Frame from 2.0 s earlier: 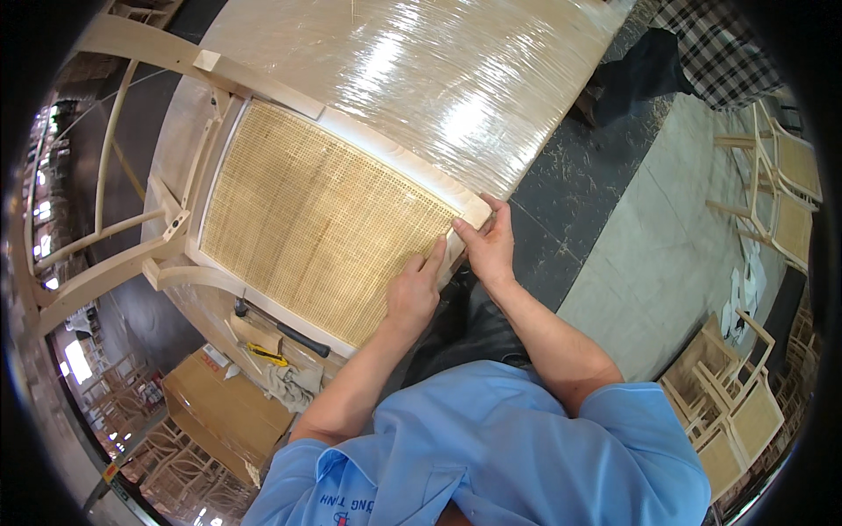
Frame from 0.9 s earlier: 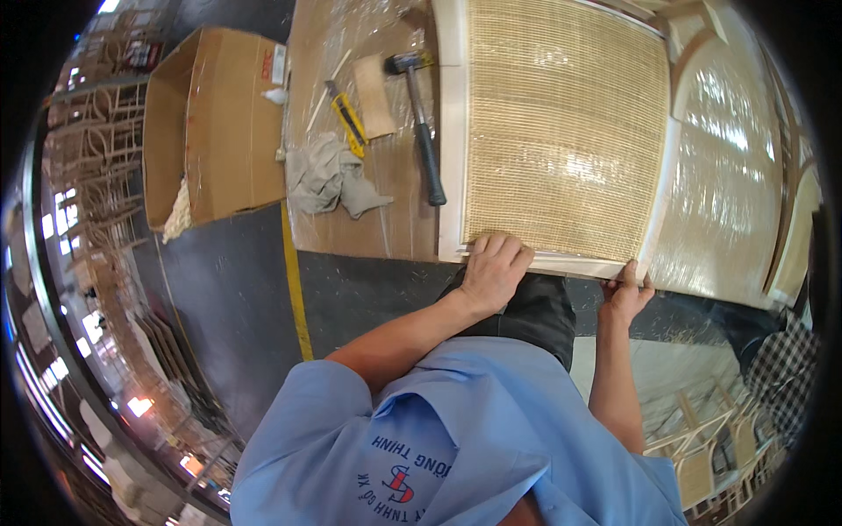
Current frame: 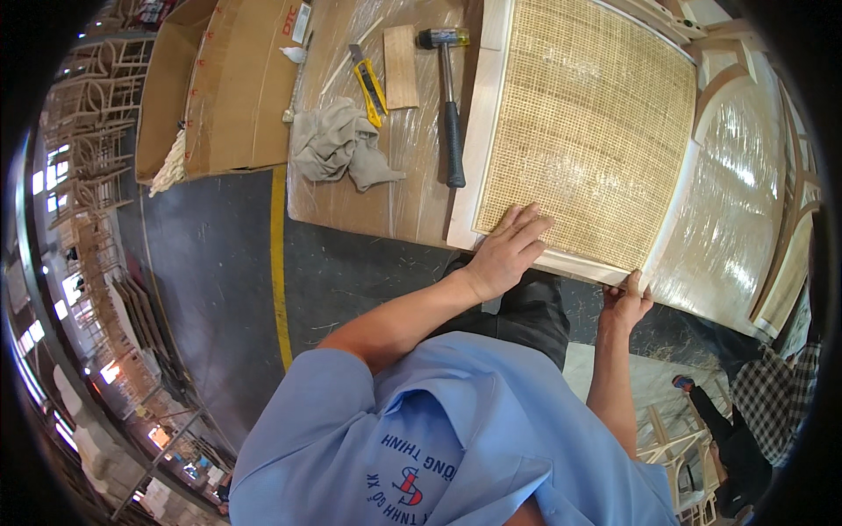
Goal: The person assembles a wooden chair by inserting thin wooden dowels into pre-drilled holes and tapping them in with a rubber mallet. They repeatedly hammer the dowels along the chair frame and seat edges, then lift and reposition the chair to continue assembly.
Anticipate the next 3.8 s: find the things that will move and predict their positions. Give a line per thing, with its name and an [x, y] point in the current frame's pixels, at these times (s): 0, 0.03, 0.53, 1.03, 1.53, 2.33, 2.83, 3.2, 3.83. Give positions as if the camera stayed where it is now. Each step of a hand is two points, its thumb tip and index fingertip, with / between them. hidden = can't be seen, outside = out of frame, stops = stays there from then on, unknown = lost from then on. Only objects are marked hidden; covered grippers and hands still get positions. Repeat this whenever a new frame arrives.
rubber mallet with black grip: [449, 100] [449, 100] [449, 100] [449, 100] [441, 72] [562, 237] [602, 256] [614, 238] [532, 208]
left hand: [534, 251]/[540, 247] [532, 251]/[539, 246] [518, 247]/[541, 240] [411, 242]/[411, 234] [369, 134]/[351, 121] [383, 106]/[372, 83] [440, 249]/[440, 238] [534, 274]/[518, 253] [556, 253]/[537, 225]
right hand: [637, 268]/[644, 280] [637, 268]/[644, 280] [630, 262]/[639, 273] [585, 212]/[582, 198] [423, 115]/[424, 94] [551, 282]/[555, 271] [604, 294]/[600, 285] [631, 275]/[624, 265] [577, 231]/[567, 210]

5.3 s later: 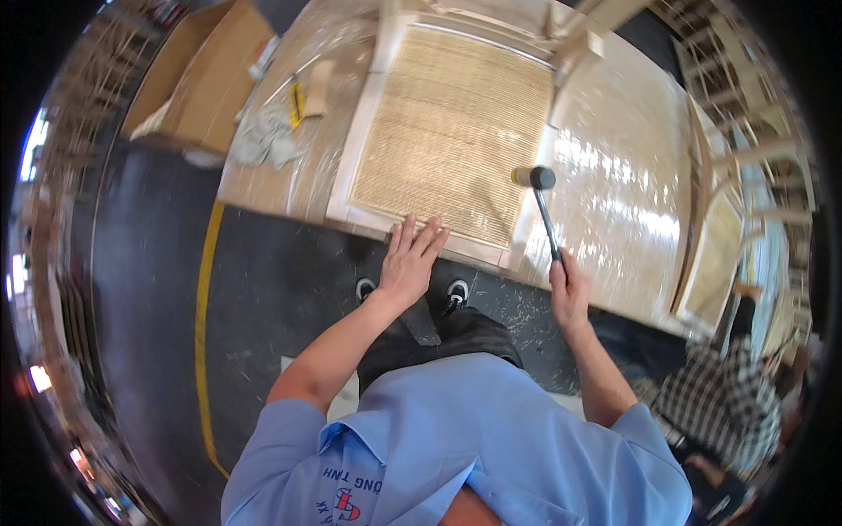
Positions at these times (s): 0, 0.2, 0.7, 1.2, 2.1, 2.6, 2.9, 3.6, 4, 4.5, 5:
rubber mallet with black grip: [546, 220] [533, 283] [524, 305] [502, 302] [489, 289] [487, 283] [473, 277] [447, 265] [434, 267] [416, 251] [390, 246]
left hand: [429, 257]/[445, 228] [436, 264]/[462, 241] [444, 243]/[466, 232] [450, 238]/[473, 235] [450, 239]/[473, 236] [431, 262]/[449, 230] [430, 259]/[450, 229] [398, 249]/[416, 218] [383, 244]/[399, 212] unknown
right hand: [555, 262]/[556, 249] [525, 324]/[530, 313] [494, 336]/[506, 327] [475, 330]/[488, 323] [467, 320]/[483, 308] [462, 320]/[479, 308] [451, 314]/[468, 302] [430, 307]/[447, 290] [421, 302]/[437, 285] [408, 297]/[421, 277] [391, 288]/[401, 264]

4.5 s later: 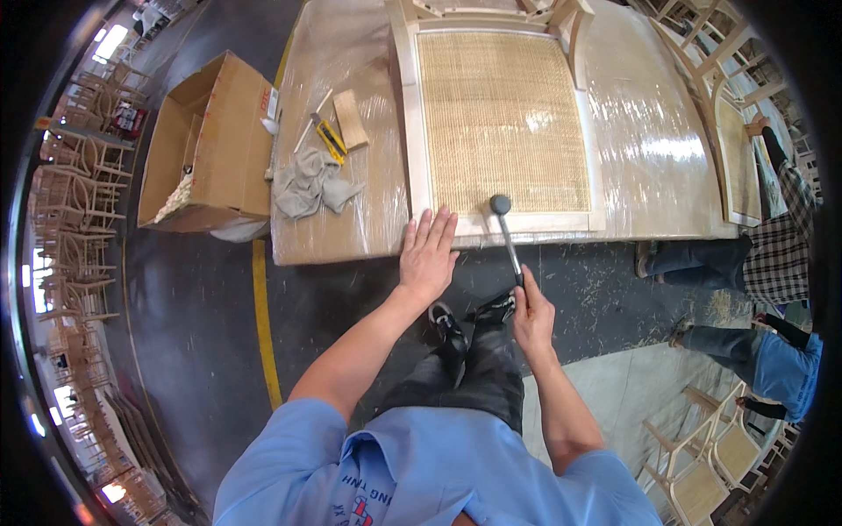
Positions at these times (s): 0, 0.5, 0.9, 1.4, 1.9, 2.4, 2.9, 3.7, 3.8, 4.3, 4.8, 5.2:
rubber mallet with black grip: [509, 243] [486, 246] [476, 241] [482, 238] [565, 250] [581, 203] [529, 261] [483, 250] [506, 263] [571, 261] [545, 259] [511, 266]
small wooden block: [350, 120] [350, 120] [350, 120] [350, 120] [350, 121] [371, 144] [419, 216] [428, 207] [433, 204] [422, 212] [446, 216] [450, 220]
right hand: [517, 291]/[523, 266] [501, 287]/[503, 260] [499, 277]/[497, 250] [509, 278]/[505, 250] [576, 290]/[577, 270] [590, 248]/[592, 230] [535, 311]/[536, 292] [515, 307]/[515, 273] [517, 311]/[520, 277] [570, 321]/[574, 297] [554, 323]/[559, 297] [529, 323]/[543, 291]

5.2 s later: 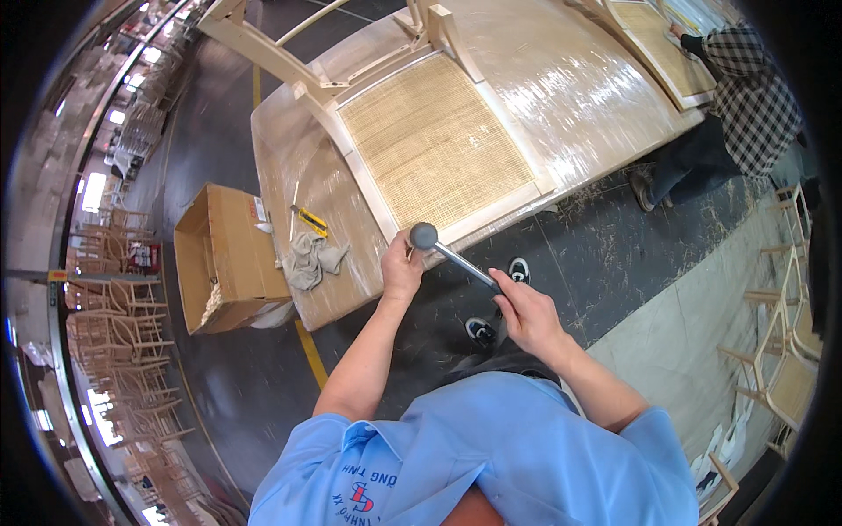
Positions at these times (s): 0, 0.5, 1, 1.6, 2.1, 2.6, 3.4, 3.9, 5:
rubber mallet with black grip: [459, 260] [472, 249] [508, 240] [528, 222] [548, 202] [559, 205] [552, 212] [489, 261] [421, 221]
small wooden block: [416, 247] [426, 233] [451, 218] [478, 204] [507, 186] [522, 179] [497, 242] [431, 293] [362, 239]
left hand: [422, 245]/[415, 232] [439, 232]/[431, 219] [458, 225]/[450, 210] [482, 209]/[475, 196] [507, 193]/[501, 184] [526, 184]/[521, 174] [492, 263]/[487, 243] [434, 315]/[425, 302] [331, 280]/[329, 274]
right hand: [498, 300]/[494, 268] [512, 291]/[509, 260] [531, 283]/[532, 250] [552, 270]/[555, 236] [573, 258]/[578, 225] [584, 256]/[586, 226] [566, 247]/[569, 227] [514, 292]/[509, 272] [449, 246]/[445, 225]

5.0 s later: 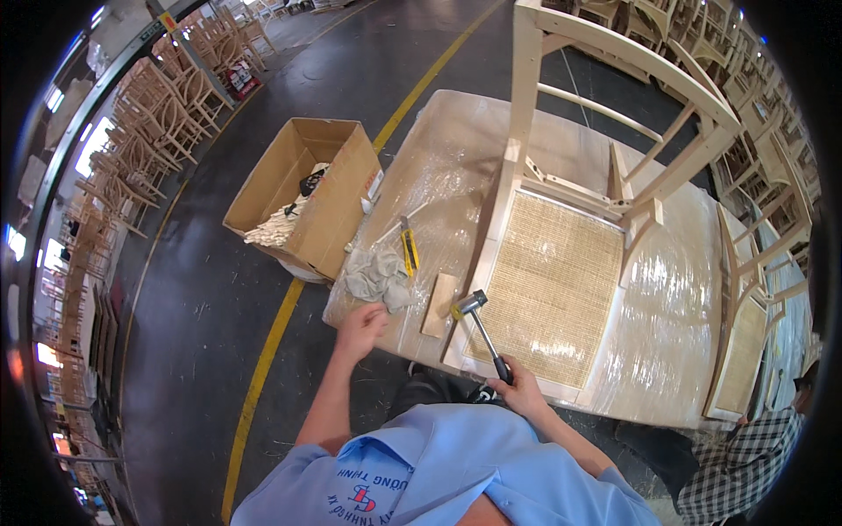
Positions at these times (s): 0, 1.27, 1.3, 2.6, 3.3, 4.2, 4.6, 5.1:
rubber mallet with black grip: [485, 338] [452, 268] [454, 268] [498, 264] stops
thin wooden strip: hidden [245, 216] [235, 219] [603, 321] [585, 211] [582, 210] [578, 208] [559, 208]
left hand: [383, 315]/[384, 305] [196, 228]/[198, 227] [180, 235]/[183, 233] [523, 314]/[522, 312] [566, 218]/[581, 222] [562, 218]/[578, 220] [556, 222]/[578, 224] [561, 225]/[582, 225]
right hand: [488, 379]/[498, 358] [447, 327]/[454, 314] [446, 327]/[451, 314] [633, 335]/[627, 335] [613, 337]/[614, 332] [608, 307]/[613, 304] [597, 254]/[608, 245] [601, 250]/[614, 238]

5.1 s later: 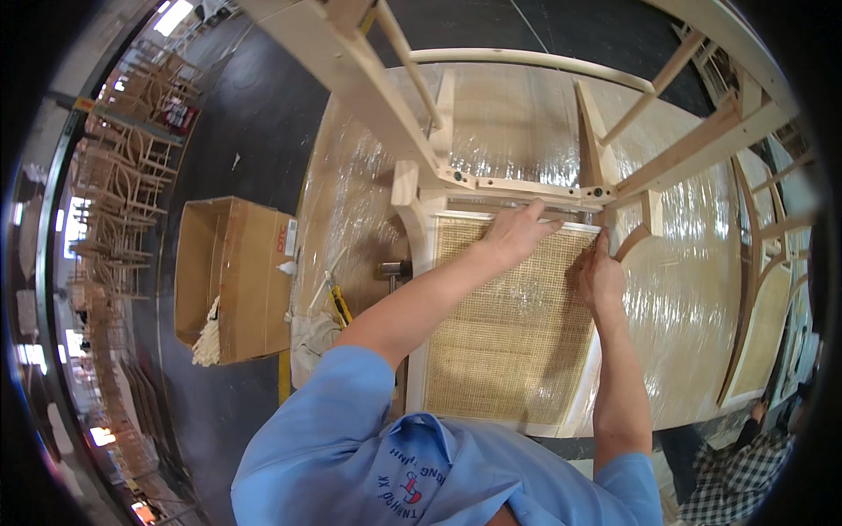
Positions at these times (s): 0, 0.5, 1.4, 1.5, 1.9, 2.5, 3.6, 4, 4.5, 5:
rubber mallet with black grip: [392, 285] [392, 285] [392, 285] [392, 285] [406, 282] [492, 290] [489, 236] [484, 238] [514, 249] [551, 257]
left hand: [528, 232]/[559, 223] [500, 221]/[513, 209] [500, 221]/[515, 208] [495, 226]/[508, 208] [404, 284]/[392, 274] [499, 305]/[498, 290] [492, 281]/[476, 244] [480, 287]/[465, 253] [479, 244]/[465, 212] [509, 244]/[502, 209]
right hand: [589, 251]/[607, 228] [594, 252]/[611, 226] [592, 251]/[610, 224] [586, 246]/[603, 219] [607, 269]/[617, 248] [492, 359]/[492, 344] [514, 286]/[513, 261] [513, 285]/[512, 262] [534, 295]/[538, 271] [561, 305]/[568, 283]

